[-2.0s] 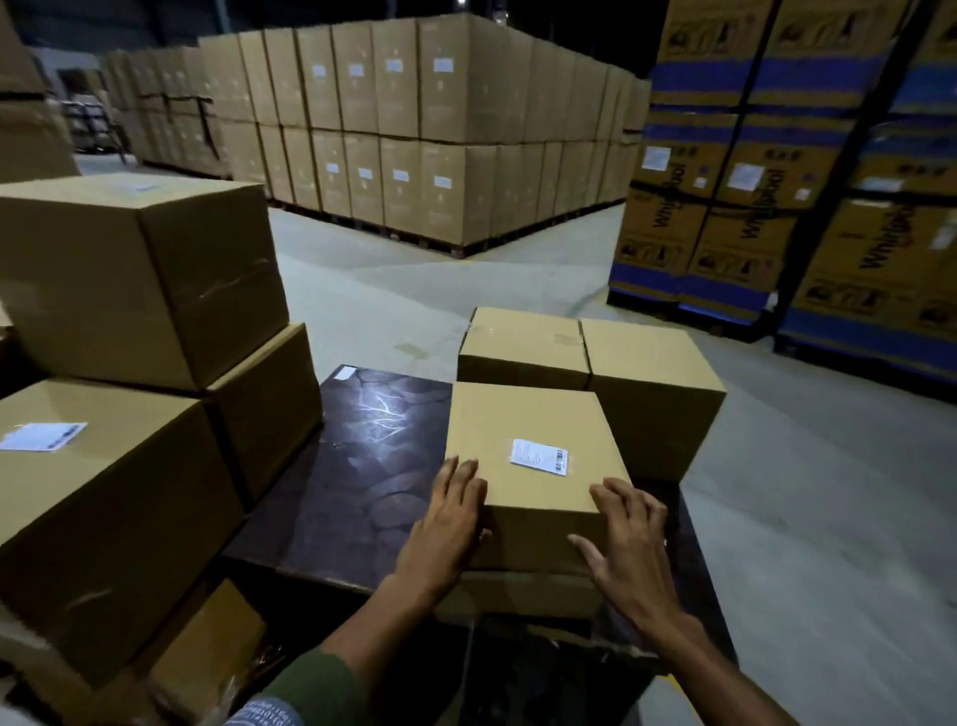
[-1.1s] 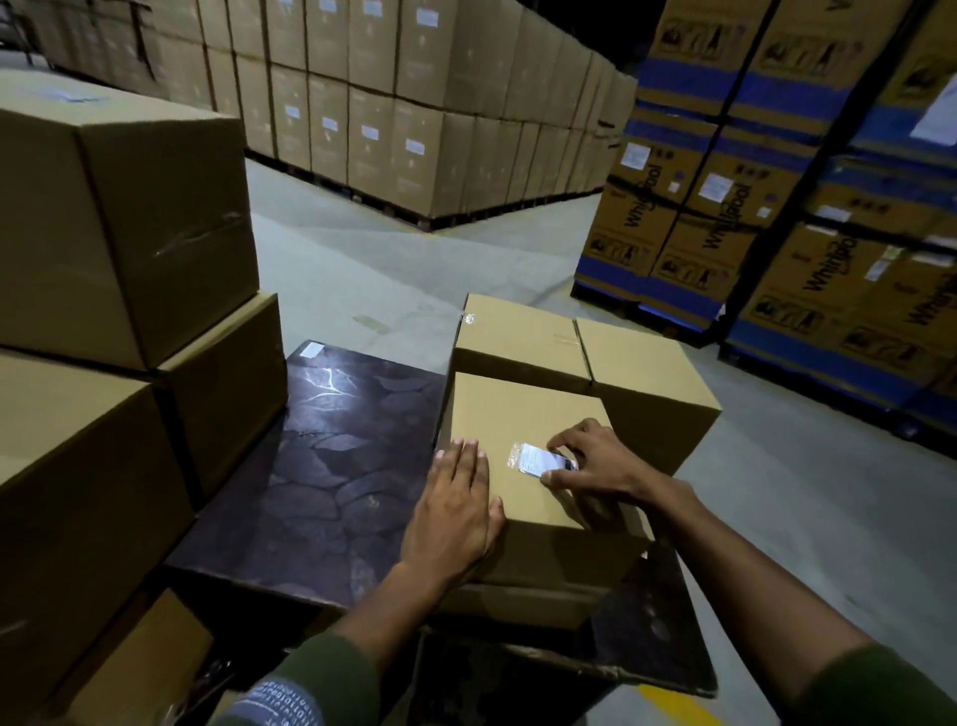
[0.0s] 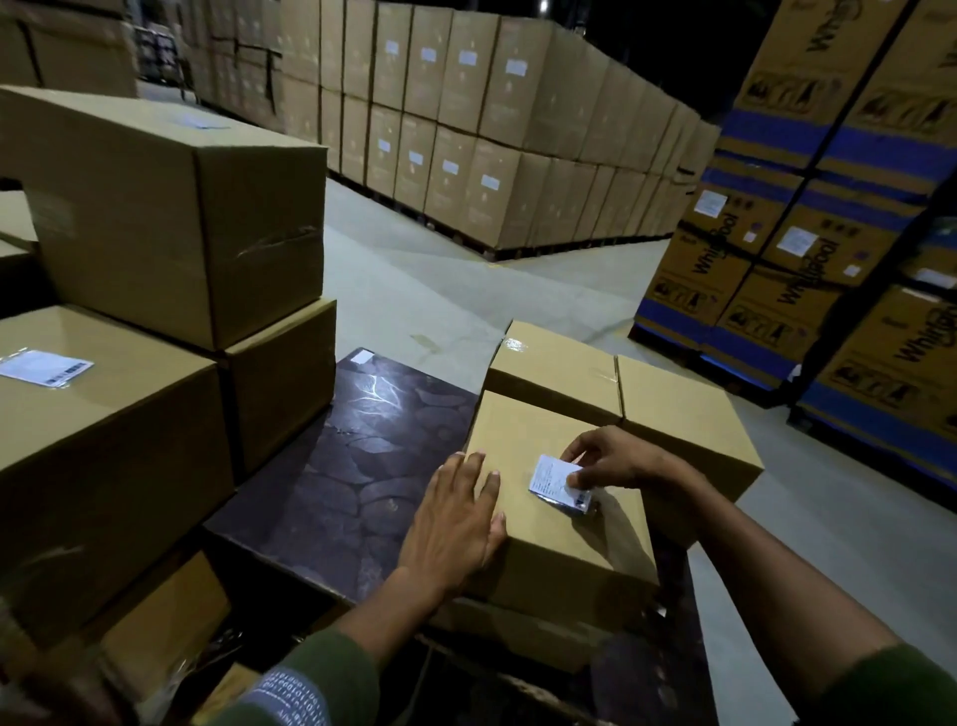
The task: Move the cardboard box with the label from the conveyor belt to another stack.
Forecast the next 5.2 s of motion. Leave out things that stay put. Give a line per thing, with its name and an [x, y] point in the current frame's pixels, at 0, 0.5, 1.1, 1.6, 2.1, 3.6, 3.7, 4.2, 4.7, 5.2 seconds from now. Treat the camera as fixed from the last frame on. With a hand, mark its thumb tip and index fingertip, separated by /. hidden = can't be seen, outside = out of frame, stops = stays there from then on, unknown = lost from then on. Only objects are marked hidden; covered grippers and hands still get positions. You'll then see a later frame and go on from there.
white barcode label: [559, 484] [565, 483] [581, 498] [552, 491] [535, 472] [480, 470] [439, 483] [57, 651] outside outside
left hand: [499, 515]/[484, 482] [499, 524]/[474, 487] [499, 522]/[476, 480] [496, 523]/[475, 481] [499, 521]/[477, 480] [411, 548]/[376, 498] [356, 571]/[320, 522] outside outside outside
right hand: [571, 479]/[567, 465] [581, 469]/[580, 490] [598, 484]/[603, 504] [576, 477]/[580, 497] [564, 460]/[567, 480] [524, 481]/[527, 489] [478, 491]/[480, 501] outside outside outside

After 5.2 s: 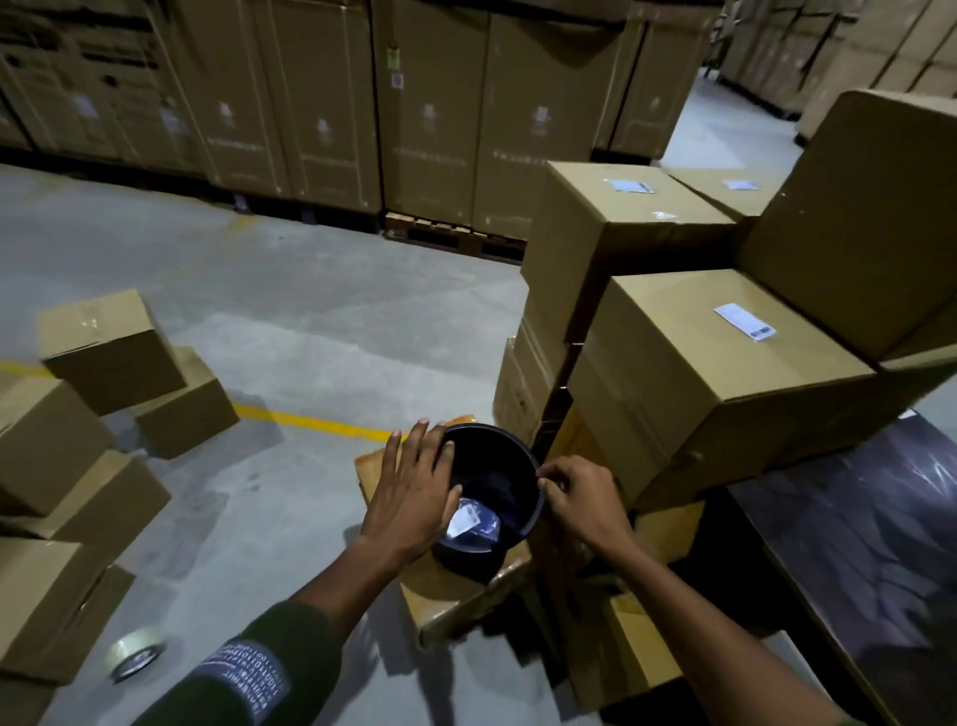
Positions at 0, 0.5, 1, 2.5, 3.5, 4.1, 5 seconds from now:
left hand: [453, 490]/[442, 448] [693, 609]/[695, 532] outside outside outside outside outside
right hand: [542, 477]/[536, 474] [798, 603]/[781, 597] outside outside outside outside unknown

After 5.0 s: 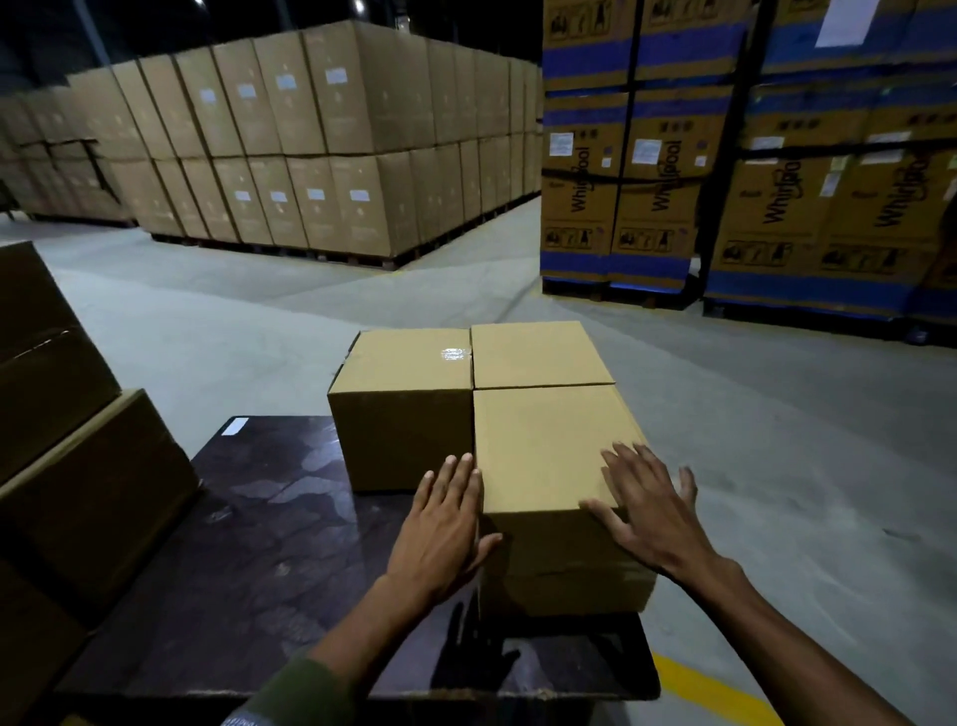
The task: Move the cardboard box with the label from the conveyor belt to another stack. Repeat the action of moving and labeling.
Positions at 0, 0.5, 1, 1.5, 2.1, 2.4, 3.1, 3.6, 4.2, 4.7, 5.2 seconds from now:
taped cardboard box: [42, 359] [42, 359] [42, 359] [42, 359] outside outside outside [131, 431] [254, 561] [241, 550] [258, 546]
white barcode label: outside outside outside outside outside outside outside [55, 349] [226, 506] stops
left hand: [502, 529]/[476, 462] [314, 571]/[283, 514] outside outside outside outside outside [4, 493]/outside [158, 631]/[148, 569] [131, 597]/[132, 549] [145, 584]/[149, 544]
right hand: [590, 497]/[604, 449] [404, 503]/[411, 467] [48, 571]/[49, 522] [2, 400]/outside outside outside [53, 288]/[18, 193] [157, 465]/[148, 365] [264, 634]/[286, 541] [246, 582]/[280, 539] [228, 506]/[247, 466]

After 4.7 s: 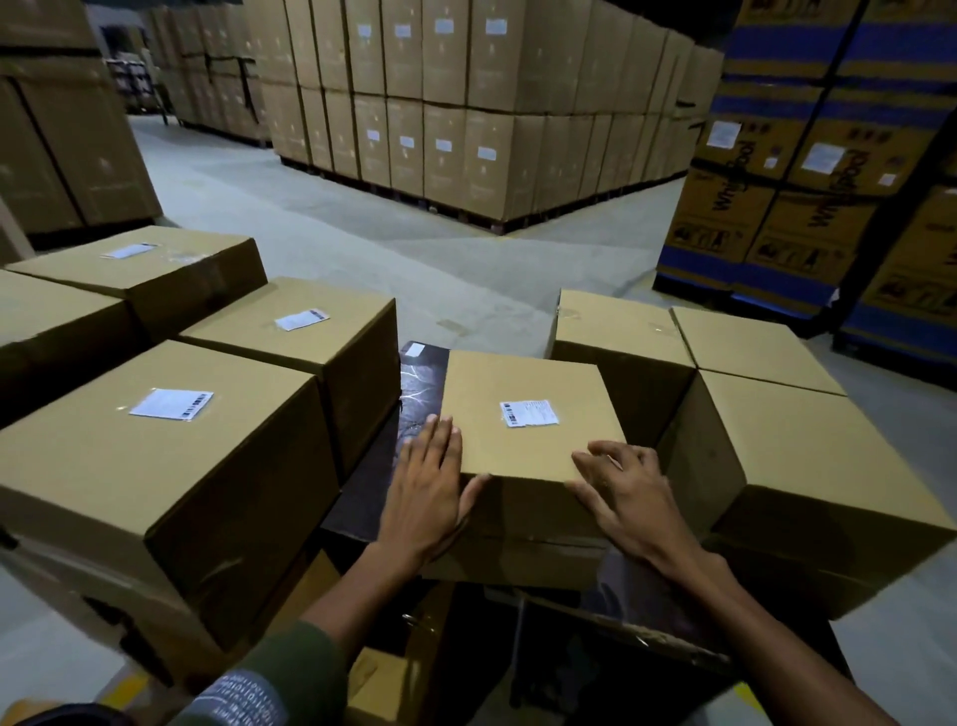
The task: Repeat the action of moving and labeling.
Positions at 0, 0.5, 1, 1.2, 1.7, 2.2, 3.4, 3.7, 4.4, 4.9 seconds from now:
white barcode label: [528, 413] [528, 413] [521, 413] [519, 413] [532, 413] [561, 364] [521, 396] [559, 383] [534, 377] [518, 389]
left hand: [485, 468]/[454, 431] [477, 462]/[462, 431] [478, 463]/[462, 431] [478, 463]/[462, 431] [478, 461]/[462, 431] [473, 466]/[455, 433] [470, 470]/[456, 438] [468, 469]/[454, 436] [470, 463]/[454, 440] [449, 475]/[418, 435]
right hand: [575, 483]/[576, 456] [528, 416]/[528, 387] [527, 428]/[522, 398] [527, 430]/[523, 396] [534, 408]/[531, 392] [565, 370]/[562, 375] [529, 395]/[527, 402] [568, 383]/[564, 389] [534, 373]/[532, 380] [520, 391]/[521, 396]

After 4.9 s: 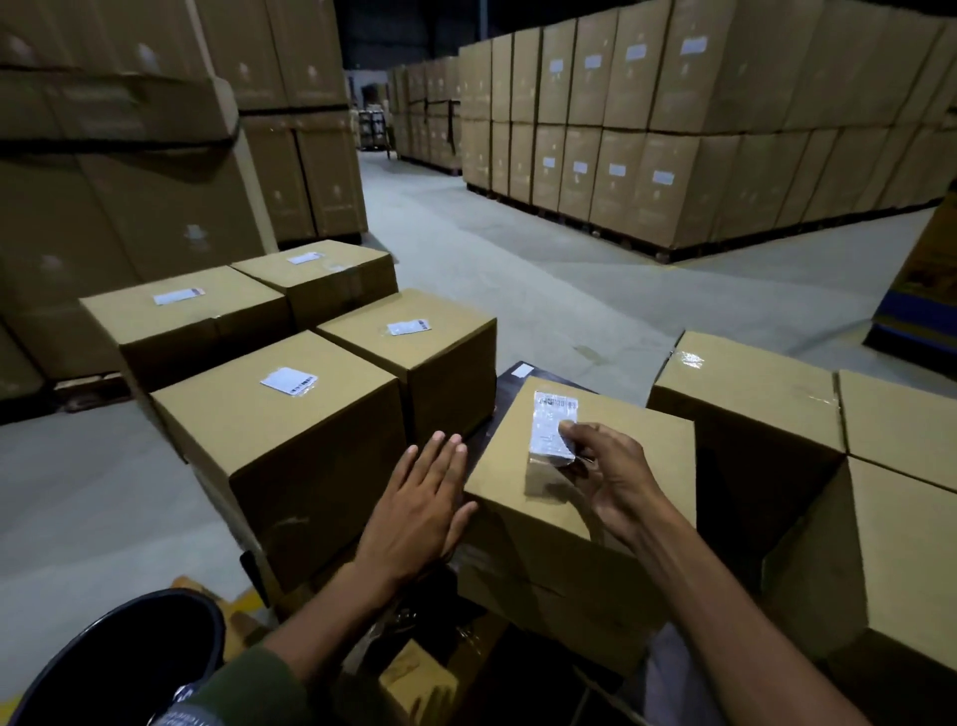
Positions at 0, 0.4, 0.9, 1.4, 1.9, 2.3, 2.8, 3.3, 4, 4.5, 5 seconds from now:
taped cardboard box: [583, 512] [583, 512] [583, 512] [583, 512] [583, 512] [583, 512] [583, 512] [573, 508] [550, 516] [581, 393] outside
white barcode label: [552, 427] [343, 399] [8, 532] [21, 719] hidden hidden hidden hidden hidden hidden hidden
left hand: [471, 497]/[456, 451] [237, 484]/[224, 435] outside outside [11, 668]/outside [181, 632]/[174, 551] [417, 600]/[412, 512] [517, 546]/[521, 455] [489, 544]/[506, 471] [480, 450]/[501, 357] [875, 375]/[956, 213]
right hand: [560, 430]/[562, 436] [351, 401]/[349, 403] [32, 516]/[29, 515] [32, 695]/[57, 696] [99, 642]/[104, 606] [265, 600]/[266, 560] [534, 573]/[545, 532] [596, 575]/[645, 506] [601, 605]/[612, 523] [661, 517]/[685, 415] outside

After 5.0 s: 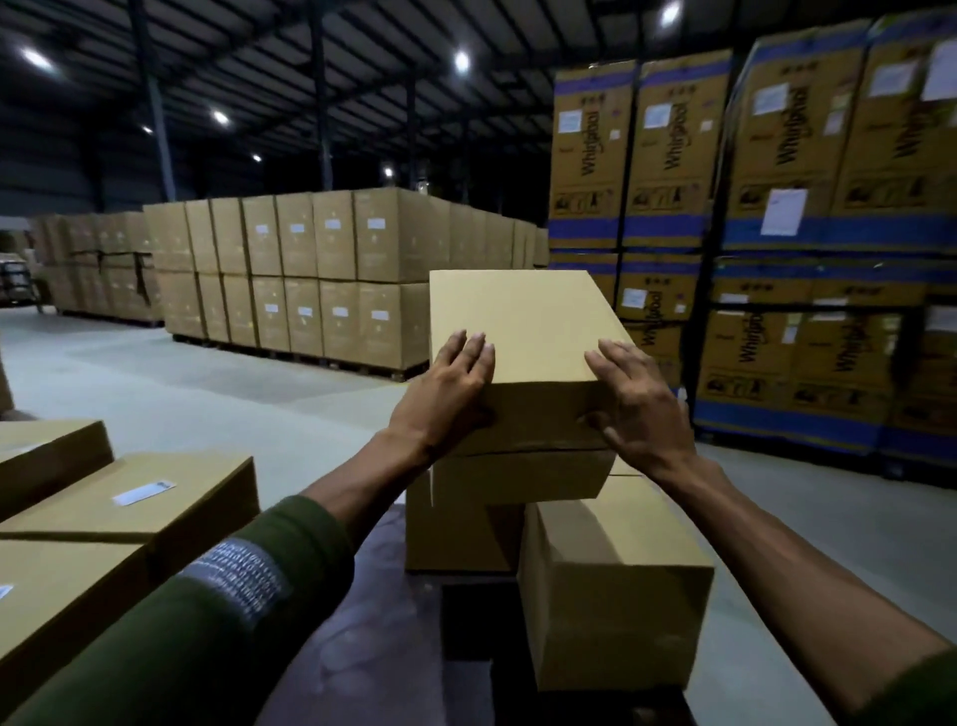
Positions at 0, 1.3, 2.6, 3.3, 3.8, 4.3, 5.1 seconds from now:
taped cardboard box: [523, 377] [584, 388] [591, 385] [601, 380] hidden hidden hidden
cardboard box with barcode label: [52, 621] [52, 621] [52, 621] [52, 621] [52, 621] outside outside
left hand: [487, 410]/[485, 335] [565, 386]/[562, 345] [577, 379]/[565, 337] [457, 397]/[429, 363] [218, 538]/[159, 498] [31, 680]/outside outside
right hand: [595, 417]/[595, 349] [623, 388]/[624, 348] [617, 386]/[625, 342] [491, 377]/[490, 356] [288, 487]/[280, 455] [105, 604]/[79, 540] [79, 656]/[39, 593]

